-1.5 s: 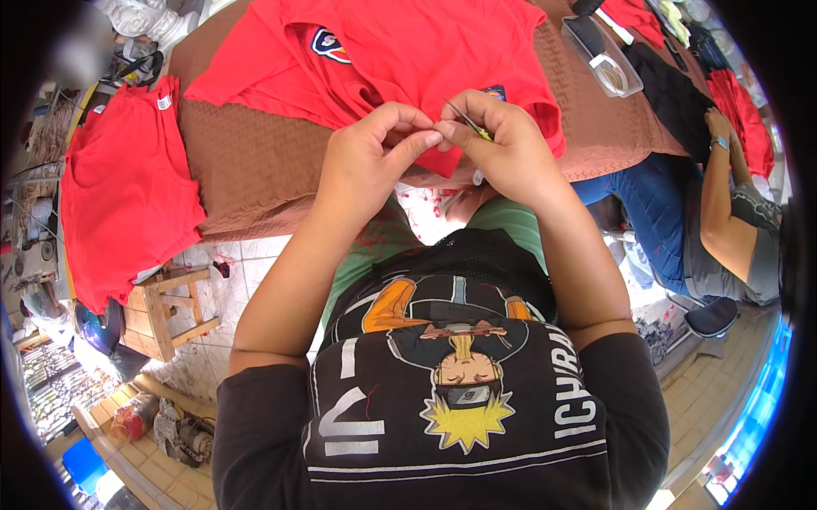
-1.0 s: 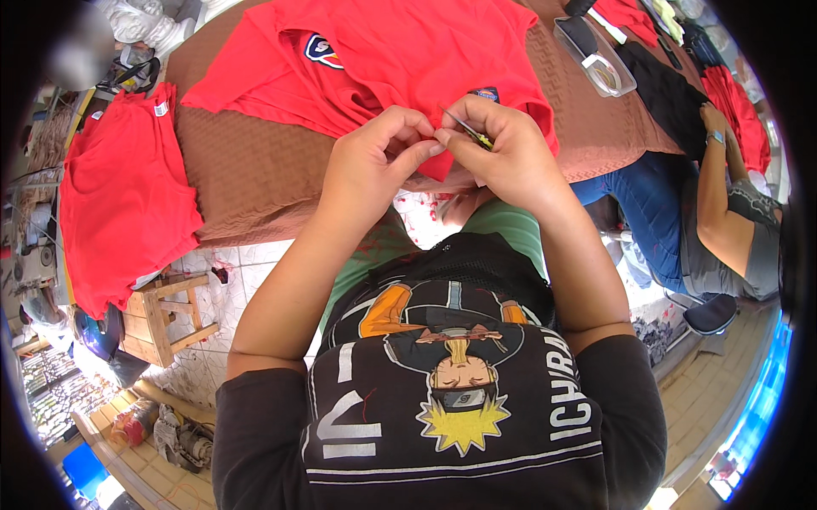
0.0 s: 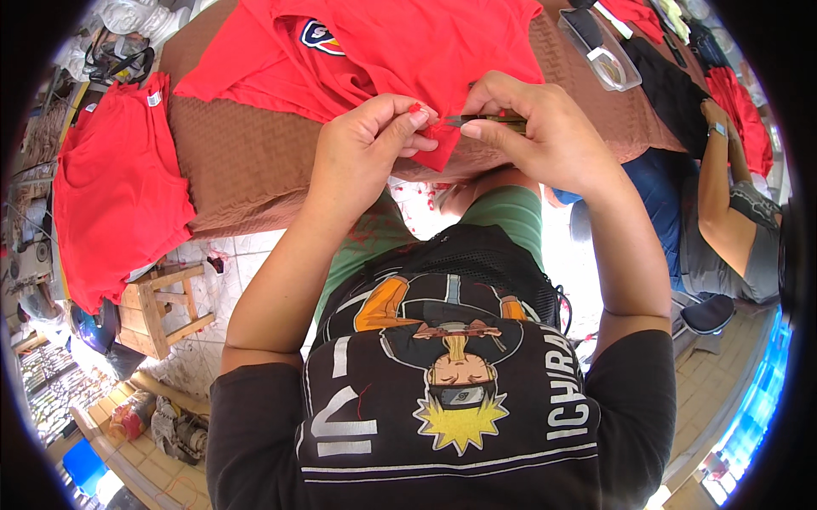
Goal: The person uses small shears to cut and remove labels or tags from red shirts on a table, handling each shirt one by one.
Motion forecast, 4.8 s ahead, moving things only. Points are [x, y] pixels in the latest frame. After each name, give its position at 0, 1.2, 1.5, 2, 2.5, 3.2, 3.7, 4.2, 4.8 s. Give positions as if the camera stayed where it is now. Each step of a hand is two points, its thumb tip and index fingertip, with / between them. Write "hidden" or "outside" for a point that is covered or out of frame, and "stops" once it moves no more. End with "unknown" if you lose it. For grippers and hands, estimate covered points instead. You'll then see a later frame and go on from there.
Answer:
red sleeveless shirt: [396, 54] [390, 54] [392, 54] [395, 50] [405, 51] [396, 44] [381, 41] [382, 45] [400, 21]
small yellow-handled thread shears: [488, 121] [475, 125] [475, 125] [484, 122] [611, 62] [468, 101] [494, 101] [450, 111] [474, 90]
left hand: [411, 111]/[419, 114] [407, 113]/[415, 117] [412, 116]/[419, 118] [421, 125]/[413, 133] [408, 180]/[406, 141] [399, 187]/[407, 152] [381, 116]/[380, 101] [381, 118]/[375, 100] [407, 86]/[401, 95]
right hand: [470, 132]/[478, 112] [459, 142]/[463, 124] [457, 139]/[461, 123] [470, 137]/[471, 114] [604, 77]/[601, 51] [451, 97]/[455, 90] [480, 104]/[477, 94] [414, 118]/[416, 99] [434, 88]/[434, 81]

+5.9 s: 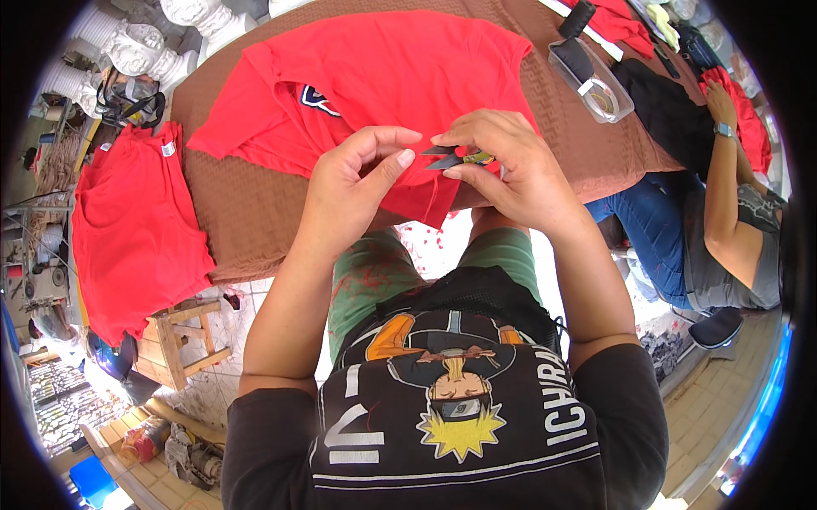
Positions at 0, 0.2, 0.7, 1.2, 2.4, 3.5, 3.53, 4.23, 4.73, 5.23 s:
red sleeveless shirt: [396, 87] [396, 88] [395, 89] [396, 89] [392, 97] [389, 104] [390, 104] [386, 104] [387, 97] [389, 104]
small yellow-handled thread shears: [462, 157] [467, 154] [470, 142] [468, 156] [483, 148] [466, 189] [466, 189] [480, 167] [479, 188] [486, 185]
left hand: [401, 154]/[406, 138] [400, 154]/[405, 138] [398, 149]/[403, 132] [411, 162]/[415, 124] [418, 174]/[420, 166] [420, 165]/[421, 171] [421, 165]/[421, 171] [412, 167]/[414, 169] [415, 169]/[418, 173] [422, 178]/[424, 178]
right hand: [452, 171]/[446, 145] [455, 168]/[451, 143] [455, 161]/[453, 133] [437, 163]/[434, 142] [440, 154]/[452, 158] [470, 201]/[464, 181] [469, 201]/[464, 182] [453, 191]/[459, 171] [464, 202]/[459, 181] [467, 205]/[463, 185]

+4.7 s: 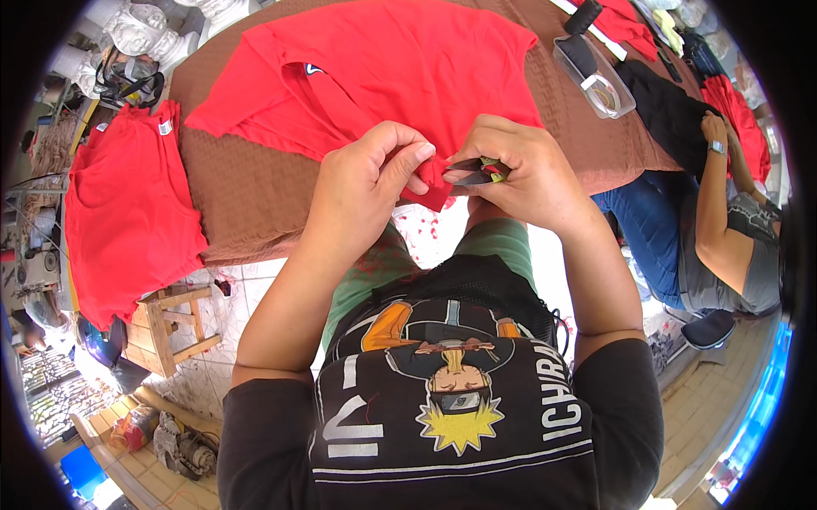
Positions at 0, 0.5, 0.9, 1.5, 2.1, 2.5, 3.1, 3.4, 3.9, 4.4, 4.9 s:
red sleeveless shirt: [396, 74] [398, 80] [400, 79] [396, 81] [386, 95] [386, 95] [397, 83] [448, 70] [432, 97] [424, 92] [416, 89]
small yellow-handled thread shears: [483, 171] [491, 166] [484, 170] [480, 172] [574, 224] [662, 290] [534, 139] [658, 65] [575, 109] [456, 130] [526, 111]
left hand: [420, 148]/[421, 153] [426, 157]/[428, 158] [428, 159]/[429, 163] [432, 159]/[433, 163] [256, 259]/[301, 225] [316, 226]/[321, 215] [367, 172]/[366, 141] [505, 194]/[490, 149] [458, 243]/[467, 230] [355, 119]/[345, 103] [360, 122]/[359, 117]
right hand: [466, 184]/[463, 162] [471, 185]/[467, 166] [464, 189]/[464, 177] [456, 193]/[454, 181] [594, 460]/[559, 467] [634, 318]/[607, 312] [542, 138]/[537, 124] [650, 64]/[650, 50] [560, 112]/[547, 100] [450, 134]/[441, 112] [495, 108]/[495, 91]

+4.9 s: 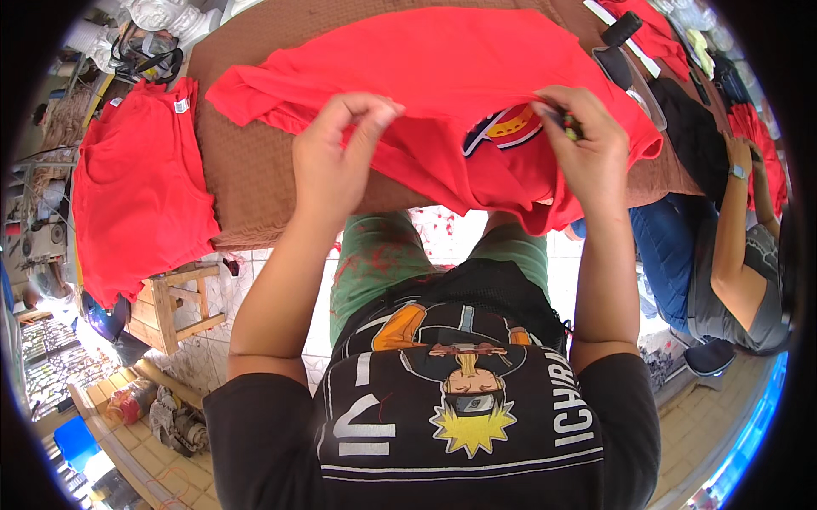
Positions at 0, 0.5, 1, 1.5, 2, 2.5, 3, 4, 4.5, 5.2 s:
red sleeveless shirt: [453, 87] [459, 101] [460, 101] [455, 105] [457, 110] [467, 103] [466, 101] [470, 105] stops
small yellow-handled thread shears: [566, 124] [570, 138] [470, 159] [456, 176] [498, 131] [609, 151] [508, 145] [509, 154] [504, 166] [498, 168]
left hand: [391, 117]/[391, 111] [393, 172]/[383, 173] [418, 179]/[416, 166] [416, 185]/[415, 173] [386, 192]/[371, 211] [433, 169]/[442, 153] [442, 165]/[444, 151] [443, 171]/[445, 157] [454, 165]/[448, 154] [450, 169]/[449, 159]
right hand: [534, 116]/[536, 99] [542, 142]/[553, 114] [460, 169]/[457, 152] [454, 185]/[448, 166] [495, 147]/[488, 125] [581, 165]/[571, 125] [485, 151]/[480, 132] [489, 159]/[485, 143] [479, 175]/[480, 159] [489, 179]/[479, 165]

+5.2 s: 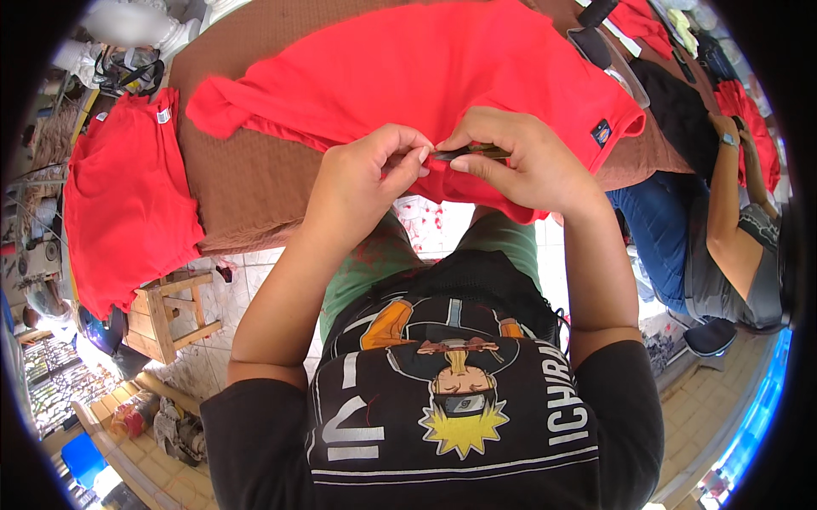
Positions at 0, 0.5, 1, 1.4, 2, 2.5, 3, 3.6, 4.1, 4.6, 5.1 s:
small yellow-handled thread shears: [470, 152] [469, 155] [508, 124] [490, 131] [458, 140] [465, 137] [474, 150] [542, 113] [516, 105] [497, 113] [509, 109]
left hand: [422, 156]/[421, 146] [425, 157]/[423, 148] [347, 165]/[354, 189] [415, 174]/[429, 154] [404, 139]/[403, 136] [420, 168]/[414, 165] [445, 197]/[408, 153] [437, 140]/[445, 113] [438, 145]/[434, 114] [439, 161]/[440, 139] [425, 139]/[423, 131]
right hand: [462, 163]/[451, 149] [458, 167]/[454, 153] [492, 139]/[483, 116] [477, 141]/[467, 124] [447, 152]/[442, 138] [459, 149]/[459, 131] [462, 153]/[458, 132] [496, 100]/[489, 89] [481, 99]/[473, 92] [465, 112]/[459, 105] [486, 114]/[495, 91]

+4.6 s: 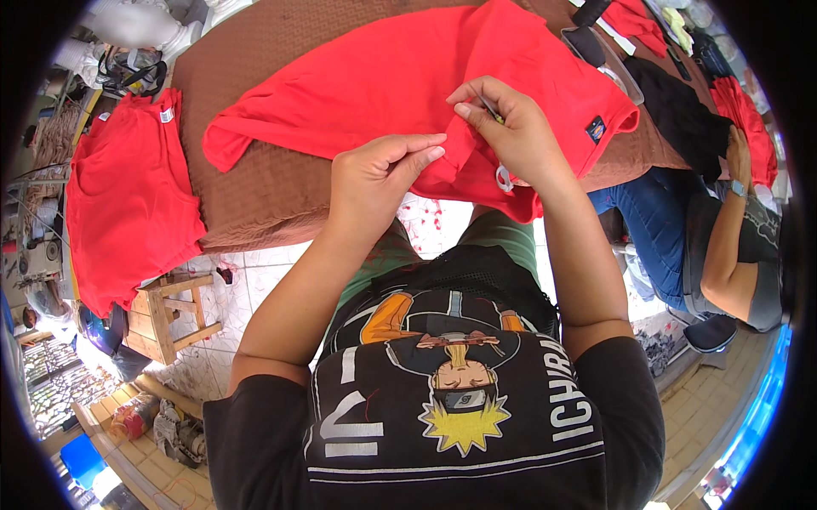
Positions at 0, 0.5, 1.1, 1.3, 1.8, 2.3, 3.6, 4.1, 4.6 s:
red sleeveless shirt: [440, 89] [442, 87] [439, 88] [439, 90] [438, 91] [432, 102] [433, 92] [412, 93] [389, 73]
small yellow-handled thread shears: [492, 110] [503, 105] [461, 142] [459, 147] [458, 145] [492, 124] hidden hidden [500, 109]
left hand: [436, 156]/[437, 135] [421, 135]/[420, 126] [418, 125]/[419, 123] [419, 126]/[419, 127] [419, 124]/[418, 127] [340, 207]/[342, 199] [260, 95]/[262, 79] [346, 151]/[322, 127] [378, 97]/[357, 42]
right hand: [461, 109]/[455, 102] [481, 111]/[490, 88] [466, 154]/[464, 132] [468, 157]/[464, 136] [469, 155]/[468, 138] [501, 134]/[489, 109] [634, 433]/[591, 448] [681, 267]/[663, 237] [467, 117]/[462, 92]

